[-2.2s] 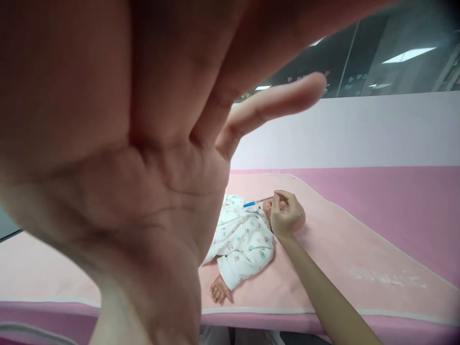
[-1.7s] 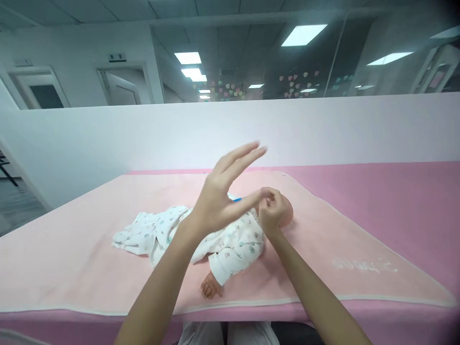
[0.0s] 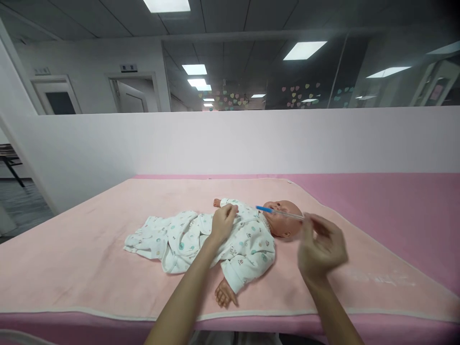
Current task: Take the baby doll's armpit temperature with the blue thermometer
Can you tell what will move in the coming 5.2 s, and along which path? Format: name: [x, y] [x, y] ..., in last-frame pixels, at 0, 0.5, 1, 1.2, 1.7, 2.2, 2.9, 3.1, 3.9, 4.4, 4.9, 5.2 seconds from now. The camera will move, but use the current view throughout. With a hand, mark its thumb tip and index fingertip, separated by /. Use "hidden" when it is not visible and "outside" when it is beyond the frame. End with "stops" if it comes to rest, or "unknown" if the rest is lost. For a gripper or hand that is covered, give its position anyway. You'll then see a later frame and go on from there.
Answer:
glass thermometer with blue end: [282, 214] [306, 265] [313, 268] stops
left hand: [231, 205]/[235, 213] [254, 224]/[256, 217] [251, 224]/[253, 220] [249, 221]/[252, 214] [254, 221]/[253, 217] [251, 222]/[254, 219] [249, 222]/[256, 217] [249, 221]/[255, 218] [247, 220]/[253, 219] [247, 222]/[256, 217] [228, 207]/[233, 208] [237, 220]/[240, 219]
right hand: [292, 214]/[296, 211] [325, 288]/[321, 281] [257, 222]/[250, 218] [259, 221]/[252, 218] [260, 221]/[255, 218] [259, 221]/[254, 218] [259, 221]/[253, 220] [259, 221]/[254, 219] [262, 222]/[254, 220] [261, 221]/[254, 218] [258, 224]/[251, 221] [244, 221]/[237, 219]

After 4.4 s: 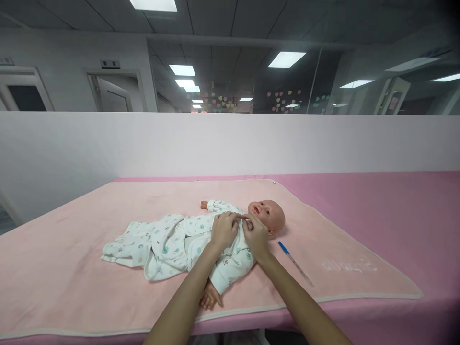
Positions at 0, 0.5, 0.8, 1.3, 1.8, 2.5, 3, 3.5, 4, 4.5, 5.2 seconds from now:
left hand: [235, 222]/[243, 217] [215, 208]/[220, 209] [225, 220]/[227, 219] [224, 224]/[227, 222] [222, 224]/[228, 222] [223, 220]/[226, 219] [225, 226]/[228, 220] [213, 238]/[215, 227] [209, 234]/[211, 227] [209, 234]/[212, 230] [206, 231]/[211, 229]
right hand: [247, 220]/[241, 217] [244, 223]/[239, 220] [231, 221]/[225, 220] [234, 222]/[230, 223] [233, 220]/[229, 222] [233, 218]/[229, 221] [232, 219]/[229, 221] [221, 226]/[217, 222] [221, 225]/[221, 227] stops

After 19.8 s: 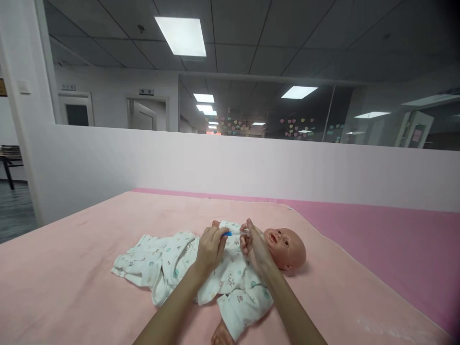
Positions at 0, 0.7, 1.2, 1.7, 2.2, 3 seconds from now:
glass thermometer with blue end: [236, 234] [235, 231] [298, 267] [320, 312] [317, 307] [317, 307]
left hand: [224, 238]/[229, 231] [220, 235]/[225, 230] [224, 236]/[224, 224] [261, 249]/[261, 247] [251, 250]/[254, 253] [254, 250]/[256, 248]
right hand: [250, 221]/[243, 231] [254, 230]/[248, 228] [325, 278]/[321, 270] [331, 327]/[328, 322] [252, 242]/[246, 244] [259, 249]/[250, 241]

